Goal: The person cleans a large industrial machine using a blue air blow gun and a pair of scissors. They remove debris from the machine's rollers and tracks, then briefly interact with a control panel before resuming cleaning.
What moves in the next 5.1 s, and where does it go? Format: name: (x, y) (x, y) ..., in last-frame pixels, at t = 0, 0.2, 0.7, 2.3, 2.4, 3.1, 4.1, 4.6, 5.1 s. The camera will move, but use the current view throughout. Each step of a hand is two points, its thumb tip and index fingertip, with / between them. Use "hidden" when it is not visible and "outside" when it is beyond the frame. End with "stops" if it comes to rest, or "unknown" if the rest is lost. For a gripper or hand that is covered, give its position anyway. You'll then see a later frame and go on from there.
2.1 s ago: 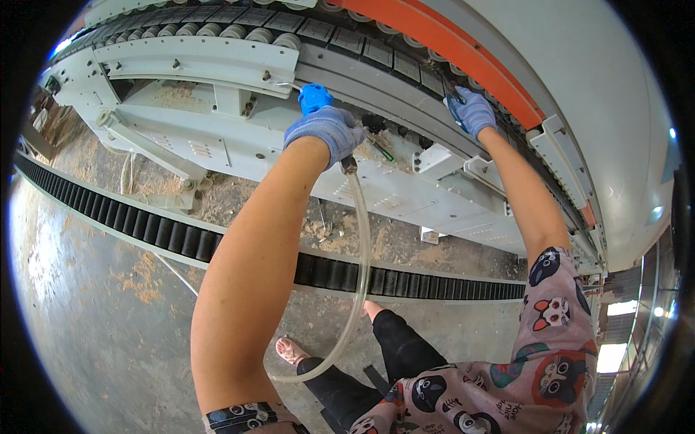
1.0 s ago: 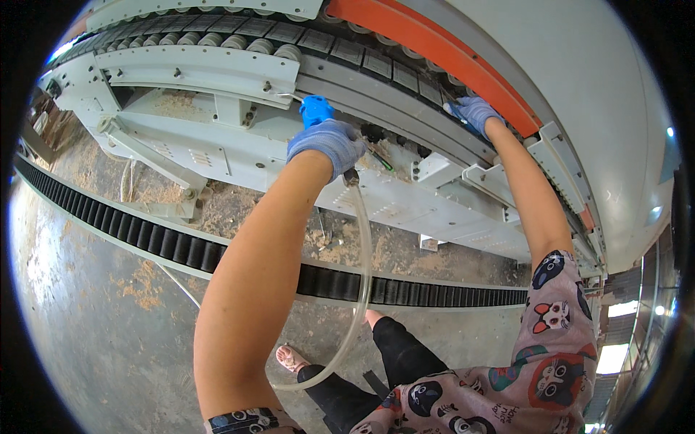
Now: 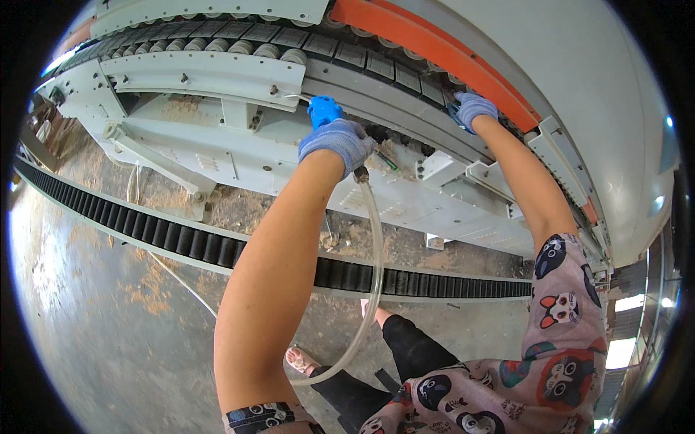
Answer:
blue air blow gun with clear hose: (325, 113) (321, 114) (318, 128) (318, 129) (319, 129) (316, 124) (317, 114) (317, 122) (318, 125)
scissors with dark teal handles: (455, 111) (451, 110) (451, 115) (448, 116) (449, 115) (444, 113) (411, 163) (394, 159) (413, 193)
left hand: (370, 145)/(358, 146) (366, 146)/(356, 148) (360, 154)/(346, 155) (357, 157)/(346, 157) (356, 157)/(345, 158) (357, 153)/(346, 156) (355, 147)/(348, 142) (346, 149)/(337, 149) (353, 145)/(348, 145)
right hand: (460, 106)/(459, 94) (454, 107)/(456, 96) (444, 119)/(448, 106) (440, 116)/(444, 111) (440, 115)/(444, 111) (440, 111)/(444, 104) (418, 161)/(402, 170) (395, 157)/(388, 166) (422, 180)/(420, 187)

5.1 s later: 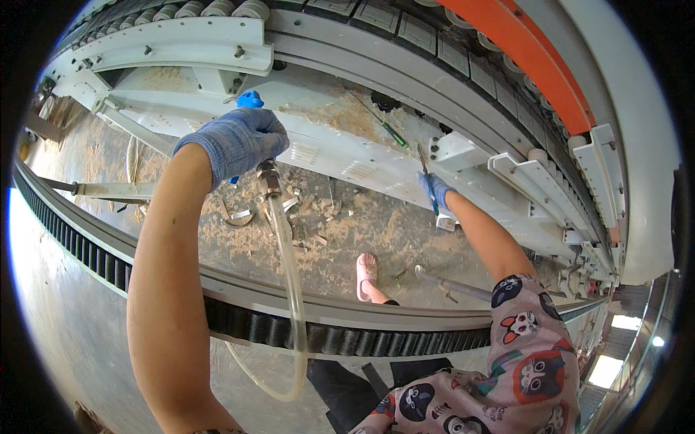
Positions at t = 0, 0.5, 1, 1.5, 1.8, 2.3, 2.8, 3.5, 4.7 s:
blue air blow gun with clear hose: (251, 103) (269, 93) (305, 198) stops
scissors with dark teal handles: (428, 182) (452, 219) (442, 240) (425, 295) (408, 321) (403, 311) (435, 265) (548, 88) (524, 82)
left hand: (296, 138)/(293, 135) (287, 141)/(281, 133) (318, 151)/(317, 118) (340, 145)/(331, 128) (264, 21)/(248, 30) (353, 165)/(375, 119) (367, 61)/(350, 57) (300, 14)/(269, 22) (259, 66)/(264, 46)
right hand: (443, 169)/(439, 177) (445, 212)/(444, 226) (484, 252)/(405, 247) (471, 321)/(376, 294) (442, 366)/(364, 312) (457, 352)/(355, 300) (507, 292)/(379, 301) (542, 91)/(552, 79) (520, 77)/(528, 62)

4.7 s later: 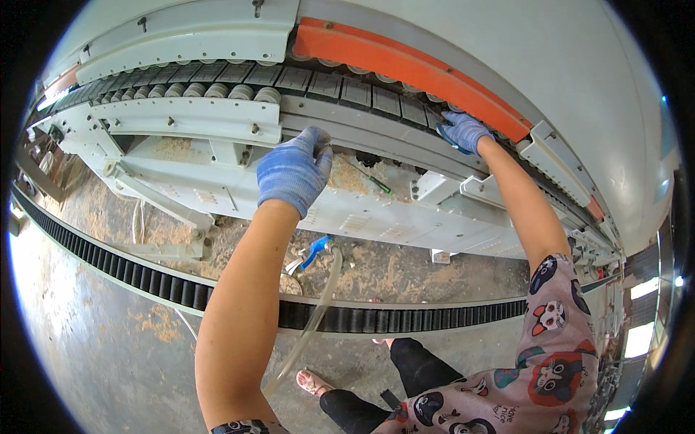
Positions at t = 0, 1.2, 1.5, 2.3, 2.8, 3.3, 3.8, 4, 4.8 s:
scissors with dark teal handles: (444, 127) (438, 129) (441, 131) (436, 129) (433, 132) (428, 135) (429, 140) (421, 142) (418, 136)
left hand: (326, 152)/(322, 143) (328, 156)/(323, 147) (333, 159)/(327, 151) (328, 159)/(321, 151) (327, 163)/(322, 154) (323, 164)/(315, 155) (325, 179)/(318, 173) (322, 182)/(316, 177) (321, 170)/(315, 163)
right hand: (440, 126)/(445, 113) (438, 130)/(439, 113) (439, 124)/(443, 109) (436, 119)/(436, 104) (435, 129)/(434, 112) (425, 131)/(428, 115) (417, 138)/(422, 124) stops

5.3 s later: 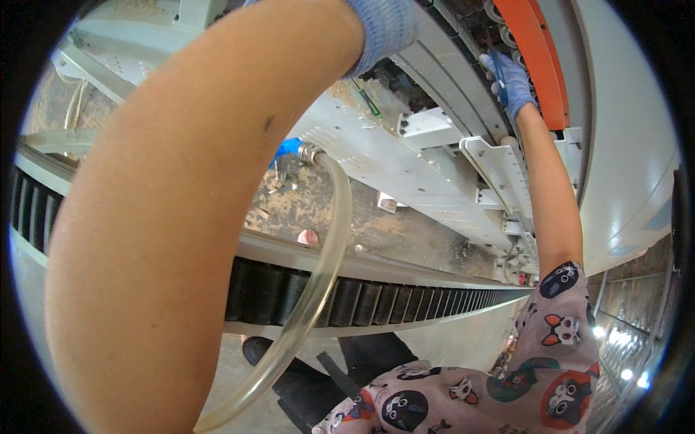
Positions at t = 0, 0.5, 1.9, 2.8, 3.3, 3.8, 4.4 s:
scissors with dark teal handles: (497, 72) (488, 69) (495, 61) (504, 59) (517, 59) (516, 57) (516, 41)
right hand: (473, 51)/(476, 50) (468, 57)/(475, 49) (479, 48)/(481, 47) (503, 49)/(500, 44) (503, 40)/(501, 51) (505, 37)/(500, 43) (509, 19)/(503, 28)

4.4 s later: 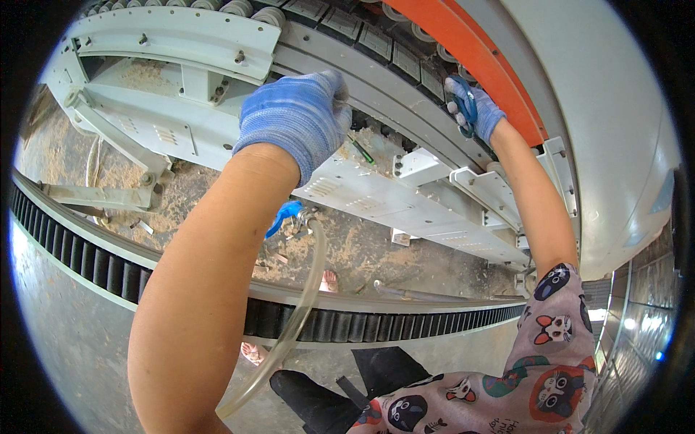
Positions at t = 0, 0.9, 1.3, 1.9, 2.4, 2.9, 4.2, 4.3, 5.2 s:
scissors with dark teal handles: (458, 99) (451, 113) (456, 104) (453, 105) (450, 101) (448, 100) (446, 112) stops
left hand: (341, 107)/(332, 97) (330, 112)/(319, 100) (332, 108)/(321, 97) (329, 108)/(320, 98) (330, 109)/(321, 98) (330, 111)/(322, 100) (320, 121)/(314, 109) stops
right hand: (448, 81)/(447, 88) (442, 94)/(440, 101) (447, 84)/(445, 97) (443, 82)/(444, 95) (441, 77)/(443, 93) (433, 74)/(439, 90) (436, 85)/(432, 99) (437, 85)/(433, 100) (436, 104)/(450, 103)

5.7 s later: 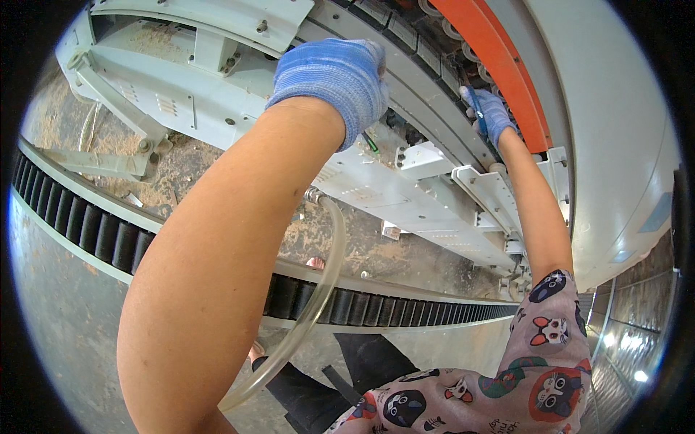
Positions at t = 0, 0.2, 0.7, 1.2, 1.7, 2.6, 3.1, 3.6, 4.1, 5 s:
scissors with dark teal handles: (475, 105) (471, 98) (473, 103) (476, 105) (479, 105) (470, 100) (476, 116) (478, 108) (481, 115) (384, 111)
right hand: (459, 88)/(464, 100) (454, 81)/(460, 96) (457, 97)/(468, 92) (462, 95)/(467, 98) (463, 89)/(468, 105) (457, 89)/(464, 90) (464, 103)/(466, 104) (465, 89)/(462, 97) (474, 94)/(471, 104) (413, 149)/(403, 126)

